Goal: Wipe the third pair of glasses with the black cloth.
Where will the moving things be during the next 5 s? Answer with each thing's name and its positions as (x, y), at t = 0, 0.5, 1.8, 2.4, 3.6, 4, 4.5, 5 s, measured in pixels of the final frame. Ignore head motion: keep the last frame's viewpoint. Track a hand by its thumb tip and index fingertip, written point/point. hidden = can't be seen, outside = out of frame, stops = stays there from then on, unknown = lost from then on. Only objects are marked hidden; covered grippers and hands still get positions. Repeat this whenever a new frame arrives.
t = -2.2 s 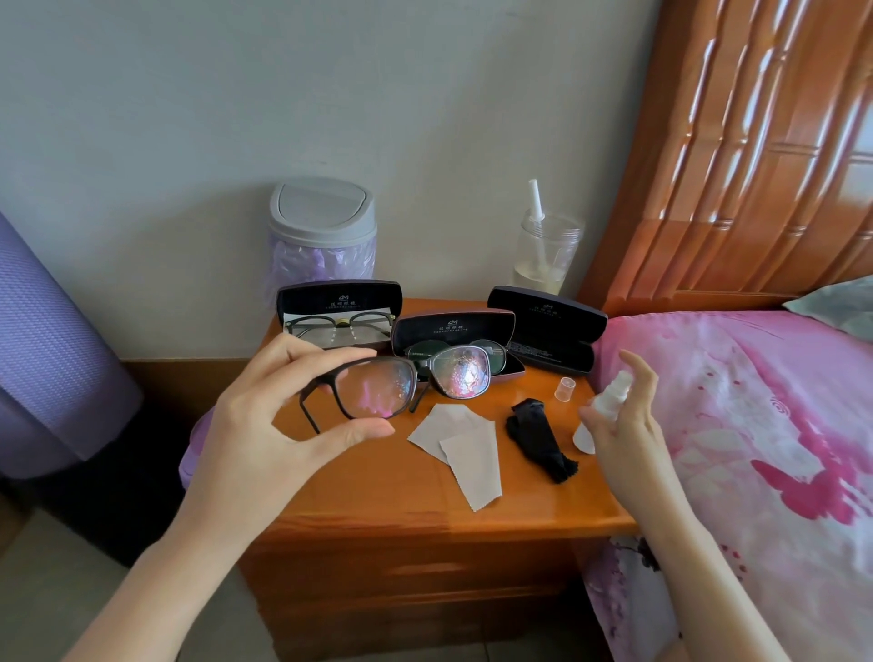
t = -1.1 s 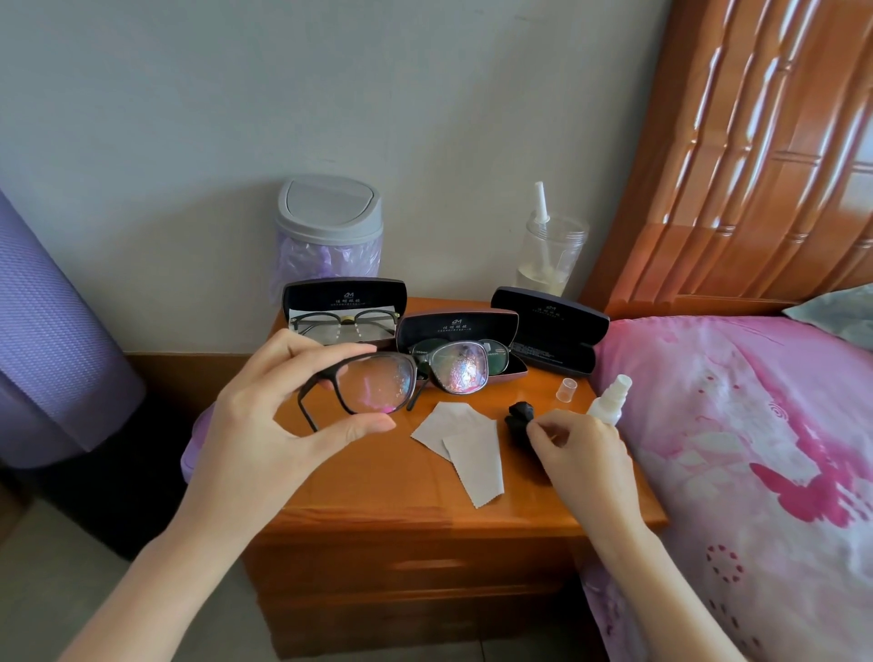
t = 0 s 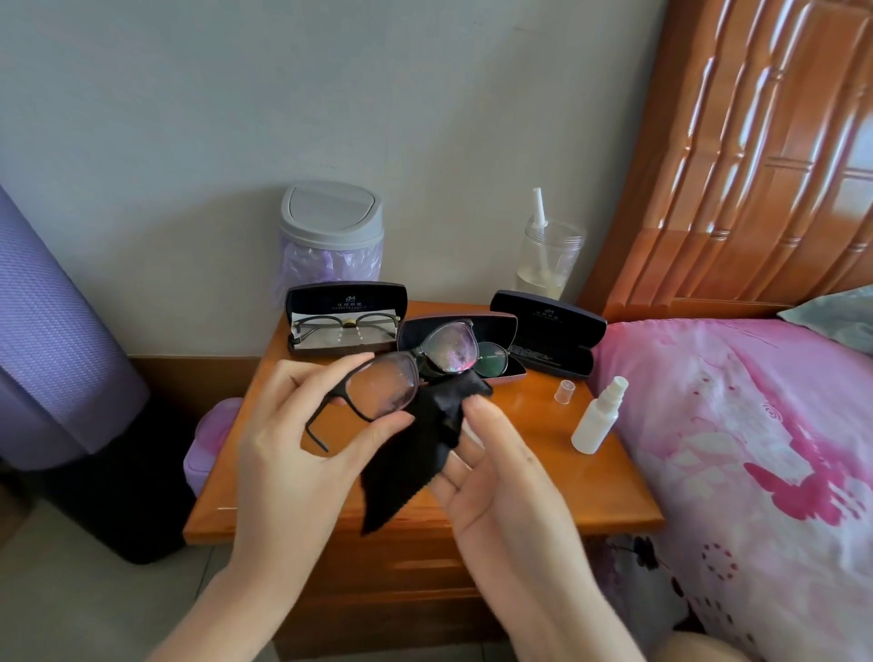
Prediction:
black-framed glasses: (412, 369) (413, 361) (362, 361) (372, 364) (348, 352) (340, 357) (338, 365) (362, 364)
black cleaning cloth: (413, 444) (403, 420) (397, 423) (397, 429) (353, 420) (344, 423) (347, 428) (365, 437)
left hand: (413, 412)/(373, 353) (401, 419)/(373, 354) (356, 393)/(374, 366) (357, 395)/(375, 368) (316, 362)/(353, 350) (307, 365)/(341, 354) (315, 356)/(342, 363) (349, 380)/(383, 385)
right hand: (460, 404)/(422, 394) (407, 406)/(408, 384) (390, 434)/(368, 364) (374, 419)/(370, 419) (366, 414)/(340, 406) (350, 426)/(333, 404) (341, 434)/(326, 414) (364, 407)/(349, 404)

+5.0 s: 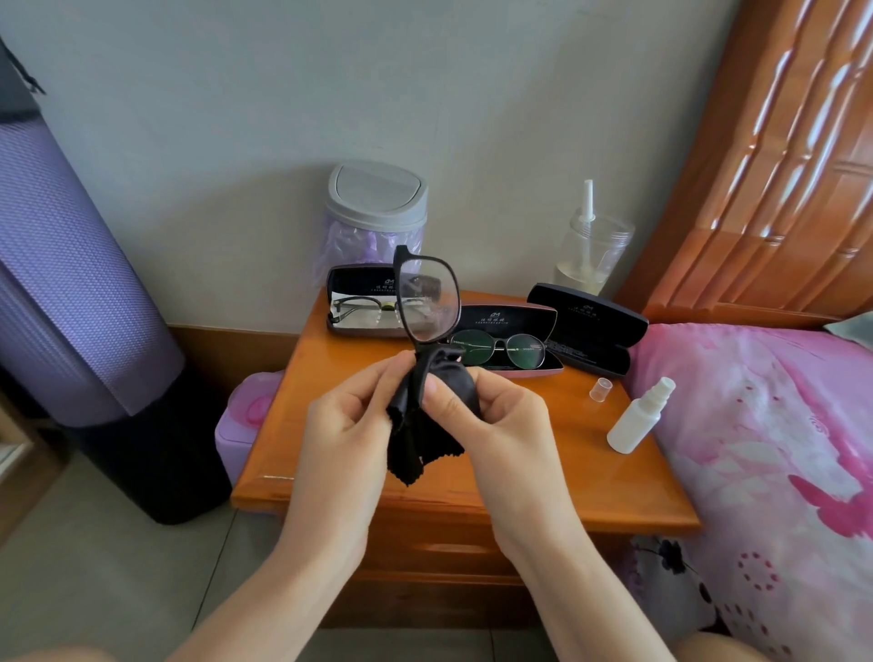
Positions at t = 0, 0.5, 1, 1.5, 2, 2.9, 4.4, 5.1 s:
black-framed glasses: (428, 344) (415, 348) (387, 351) (429, 339) (424, 348) (401, 343) (400, 339) (397, 346)
black cleaning cloth: (427, 416) (421, 415) (401, 413) (421, 411) (420, 424) (408, 420) (408, 408) (404, 431)
left hand: (412, 359)/(457, 365) (405, 350)/(430, 345) (364, 332)/(408, 357) (394, 353)/(410, 339) (416, 360)/(454, 362) (383, 349)/(420, 336) (382, 348)/(415, 336) (376, 349)/(411, 338)
right hand: (430, 387)/(408, 384) (404, 406)/(394, 400) (375, 415)/(370, 396) (436, 383)/(405, 380) (435, 385)/(409, 381) (403, 413)/(388, 409) (398, 381)/(381, 386) (388, 423)/(379, 407)

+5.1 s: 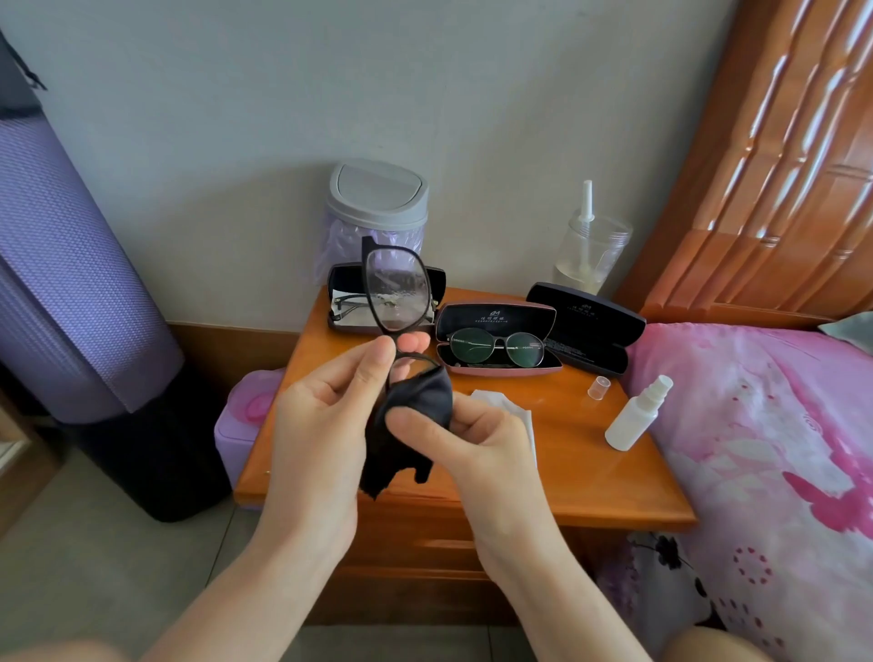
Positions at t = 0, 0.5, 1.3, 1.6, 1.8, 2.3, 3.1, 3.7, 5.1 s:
black-framed glasses: (401, 343) (407, 341) (385, 336) (396, 344) (382, 342) (392, 346) (419, 353) (411, 353) (409, 358)
black cleaning cloth: (408, 426) (415, 405) (400, 440) (408, 421) (394, 430) (418, 444) (423, 415) (418, 432) (422, 461)
left hand: (381, 345)/(415, 334) (392, 344)/(423, 332) (369, 336)/(405, 329) (382, 341)/(418, 338) (369, 341)/(403, 337) (381, 344)/(413, 335) (405, 358)/(437, 352) (398, 353)/(425, 344) (391, 350)/(423, 344)
right hand: (392, 418)/(383, 402) (419, 370)/(398, 364) (395, 432)/(383, 419) (390, 403)/(378, 390) (374, 425)/(367, 404) (426, 439)/(407, 429) (424, 392)/(399, 383) (405, 422)/(392, 416) (429, 447)/(408, 434)

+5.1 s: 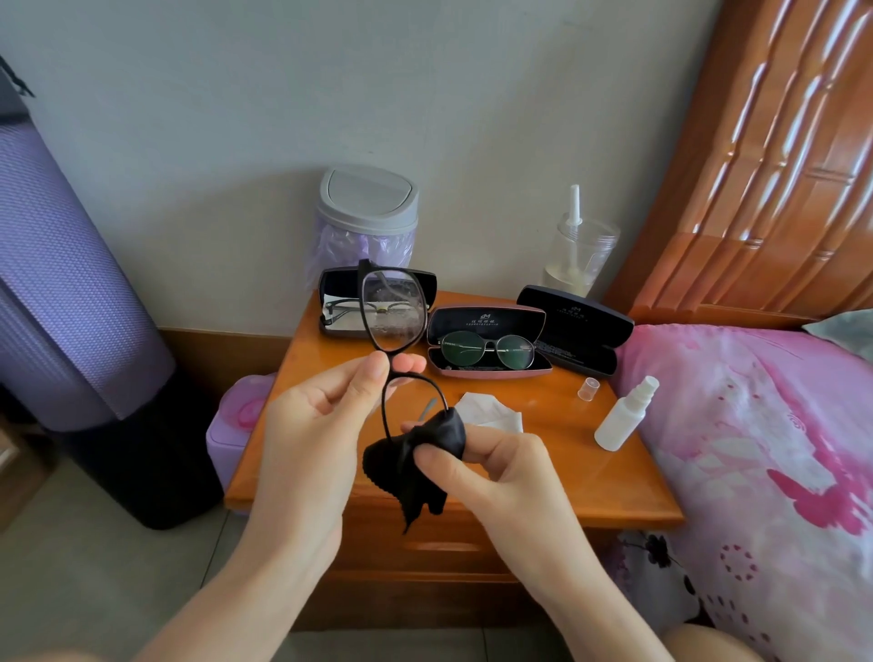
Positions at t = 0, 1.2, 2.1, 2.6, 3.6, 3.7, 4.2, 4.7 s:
black-framed glasses: (397, 362) (451, 404) (452, 421) (435, 391) (439, 406) (435, 399) (446, 402) (441, 392)
black cleaning cloth: (411, 464) (470, 370) (463, 373) (468, 376) (461, 374) (456, 377) (459, 374) (471, 375)
left hand: (378, 354)/(410, 348) (425, 374)/(457, 366) (458, 406)/(454, 387) (430, 378)/(424, 370) (431, 379)/(429, 367) (424, 375)/(425, 366) (425, 378)/(424, 352) (428, 375)/(431, 362)
right hand: (418, 450)/(397, 438) (473, 358)/(458, 347) (443, 376)/(442, 356) (466, 367)/(441, 346) (456, 356)/(436, 348) (440, 369)/(432, 347) (467, 362)/(454, 339) (483, 353)/(454, 343)

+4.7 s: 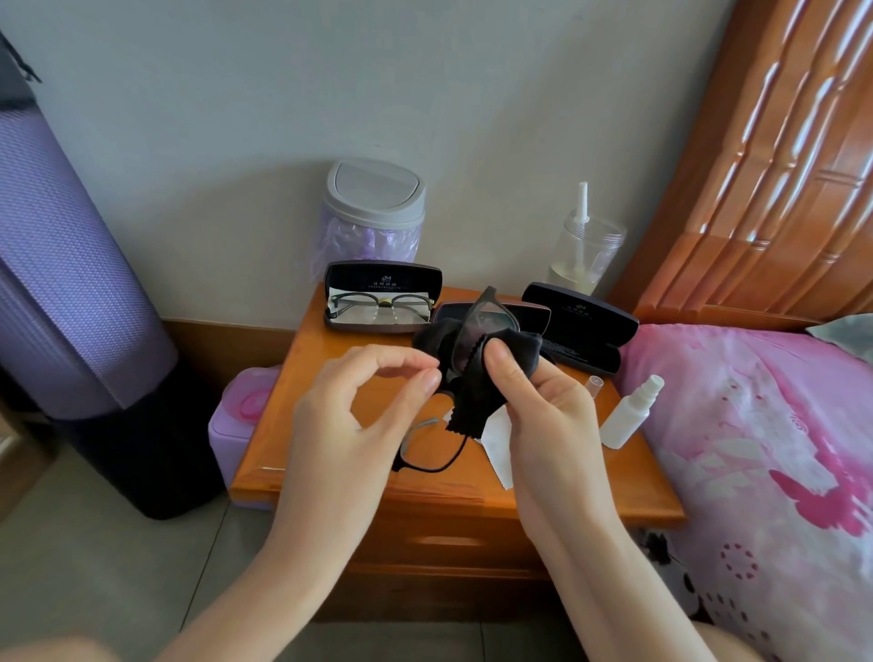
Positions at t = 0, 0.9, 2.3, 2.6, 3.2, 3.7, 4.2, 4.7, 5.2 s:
black-framed glasses: (450, 386) (453, 416) (440, 394) (450, 406) (451, 388) (451, 387) (453, 408) (452, 393) (463, 393)
black cleaning cloth: (480, 370) (472, 358) (468, 375) (472, 350) (499, 360) (474, 396) (469, 353) (477, 391) (508, 383)
left hand: (438, 369)/(441, 356) (459, 396)/(471, 383) (439, 387)/(449, 364) (453, 389)/(461, 367) (449, 381)/(460, 372) (443, 376)/(451, 362) (451, 389)/(455, 370) (446, 386)/(457, 368) (456, 386)/(464, 367)
right hand: (493, 348)/(464, 337) (476, 329)/(456, 325) (446, 371)/(437, 364) (468, 323)/(455, 321) (514, 325)/(477, 339) (467, 385)/(454, 371) (475, 327)/(451, 326) (462, 381)/(446, 367) (498, 386)/(479, 373)

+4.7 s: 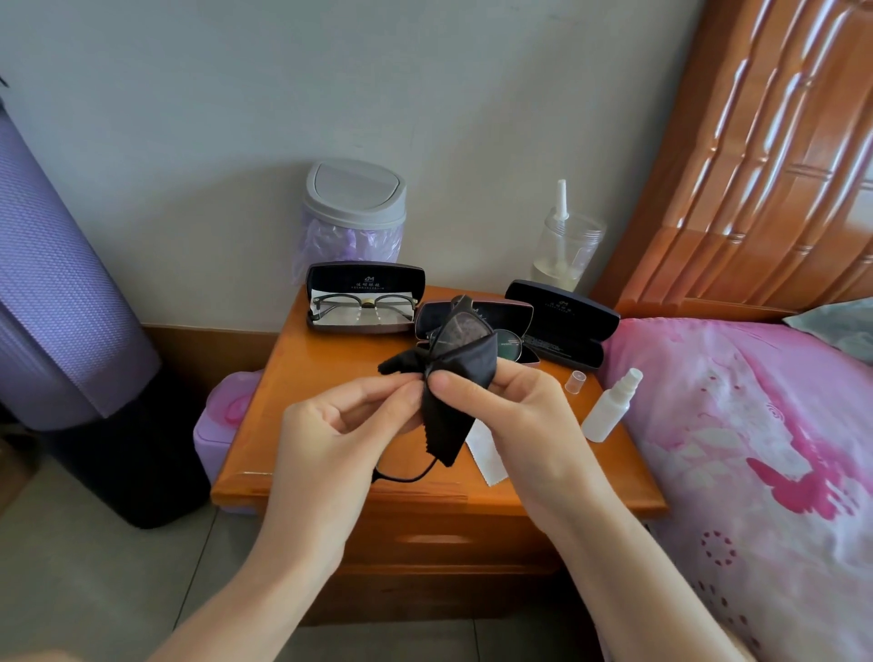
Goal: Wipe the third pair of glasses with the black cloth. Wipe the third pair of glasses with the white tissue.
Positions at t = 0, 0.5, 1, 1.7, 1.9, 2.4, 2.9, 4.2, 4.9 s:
black-framed glasses: (428, 392) (438, 391) (435, 401) (426, 382) (432, 388) (400, 366) (383, 352) stops
black cleaning cloth: (453, 389) (483, 380) (442, 368) (472, 380) (455, 381) (502, 376) (557, 448) (569, 452) (569, 452)
white tissue: (484, 450) (484, 450) (484, 450) (484, 450) (484, 450) (484, 450) (484, 450) (407, 401) (399, 412)
left hand: (421, 385)/(431, 366) (430, 385)/(438, 366) (433, 390)/(438, 370) (412, 374)/(417, 351) (424, 383)/(432, 359) (387, 353)/(396, 341) (362, 345)/(373, 332) (371, 348)/(389, 332) (374, 352)/(392, 338)
right hand: (439, 380)/(423, 366) (473, 383)/(456, 371) (433, 359)/(423, 351) (474, 354)/(444, 357) (443, 373)/(432, 364) (508, 357)/(492, 356) (534, 425)/(560, 408) (438, 380)/(412, 367) (401, 402)/(384, 393)

